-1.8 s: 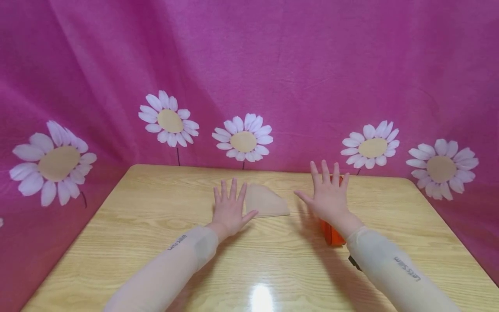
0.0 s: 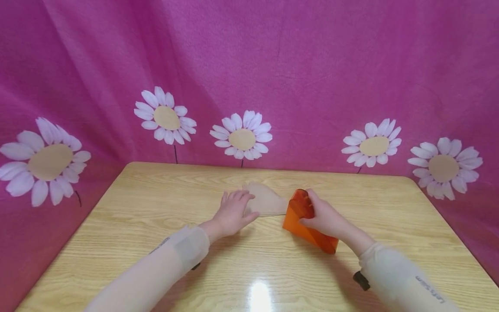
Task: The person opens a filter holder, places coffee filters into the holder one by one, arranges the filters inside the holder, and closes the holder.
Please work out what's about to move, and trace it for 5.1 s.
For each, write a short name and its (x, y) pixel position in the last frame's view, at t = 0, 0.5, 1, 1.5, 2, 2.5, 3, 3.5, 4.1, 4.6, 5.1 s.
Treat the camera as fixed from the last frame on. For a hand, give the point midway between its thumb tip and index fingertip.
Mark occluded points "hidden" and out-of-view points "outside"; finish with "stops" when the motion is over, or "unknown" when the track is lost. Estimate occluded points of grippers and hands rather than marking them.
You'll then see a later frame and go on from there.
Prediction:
orange filter holder with hinged lid: (307, 224) (293, 221) (284, 219) (273, 218) (268, 218) (266, 216) (265, 214) (265, 213) (263, 214) (264, 213) (259, 212)
left hand: (259, 203) (267, 209) (272, 212) (265, 215) (259, 216) (256, 214) (253, 211) (245, 210) (235, 208) (234, 209) (230, 207)
right hand: (301, 207) (290, 214) (282, 217) (271, 219) (266, 217) (271, 201) (276, 198) (283, 194) (293, 195) (298, 197) (303, 201)

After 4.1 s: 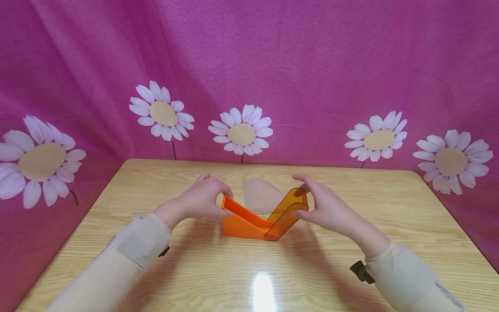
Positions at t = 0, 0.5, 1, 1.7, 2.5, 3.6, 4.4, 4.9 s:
orange filter holder with hinged lid: (261, 223) (261, 223) (259, 222) (259, 222) (259, 222) (265, 209) stops
brown paper coffee filter: (263, 197) (263, 197) (263, 197) (263, 197) (280, 192) (320, 201) (323, 213) (325, 213)
left hand: (235, 206) (234, 207) (230, 205) (228, 205) (228, 204) (237, 194) (237, 190) (237, 190)
right hand: (294, 192) (300, 195) (305, 199) (306, 186) (297, 208) (334, 215) (339, 220) (333, 201)

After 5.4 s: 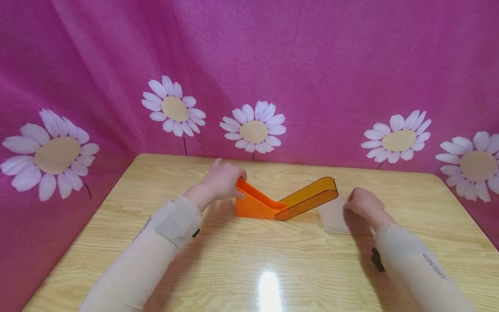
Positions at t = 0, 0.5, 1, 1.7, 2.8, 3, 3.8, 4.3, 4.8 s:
brown paper coffee filter: (342, 217) (343, 215) (356, 209) (367, 161) (295, 164) (286, 171) (266, 188) (261, 192) (257, 194)
right hand: (345, 204) (347, 205) (359, 197) (376, 157) (304, 160) (295, 166) (272, 182) (266, 187) (263, 191)

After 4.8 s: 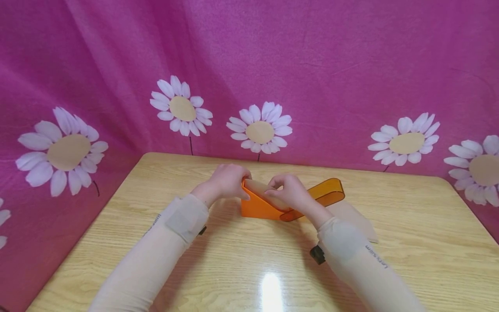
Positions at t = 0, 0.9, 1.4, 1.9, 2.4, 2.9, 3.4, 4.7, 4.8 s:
brown paper coffee filter: (351, 217) (351, 217) (351, 217) (351, 217) (348, 221) (347, 220) (346, 218) (372, 190) (373, 188)
right hand: (269, 192) (273, 187) (328, 159) (345, 200) (346, 207) (345, 207) (345, 205) (370, 176) (372, 174)

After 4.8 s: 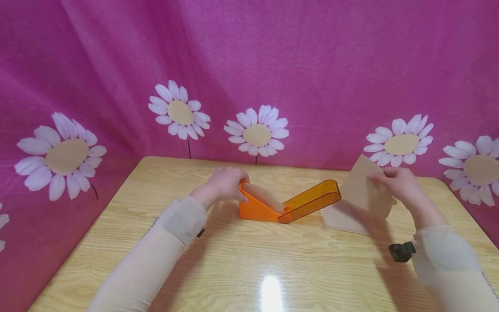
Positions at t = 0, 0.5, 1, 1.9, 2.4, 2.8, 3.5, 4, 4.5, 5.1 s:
brown paper coffee filter: (366, 188) (355, 163) (329, 153) (293, 173) (280, 182) (272, 188) (261, 196) (257, 194) (257, 194) (264, 199)
right hand: (368, 175) (359, 157) (335, 148) (303, 168) (289, 175) (280, 181) (270, 193) (265, 196) (263, 198) (298, 168)

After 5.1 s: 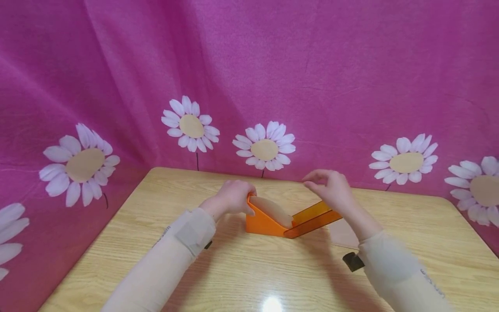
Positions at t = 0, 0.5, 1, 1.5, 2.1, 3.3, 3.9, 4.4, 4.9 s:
brown paper coffee filter: (343, 234) (343, 234) (348, 232) (346, 230) (349, 222) (359, 181) (342, 171) (320, 177) (297, 189)
right hand: (305, 181) (346, 201) (350, 221) (348, 222) (352, 215) (356, 181) (341, 173) (322, 178) (304, 188)

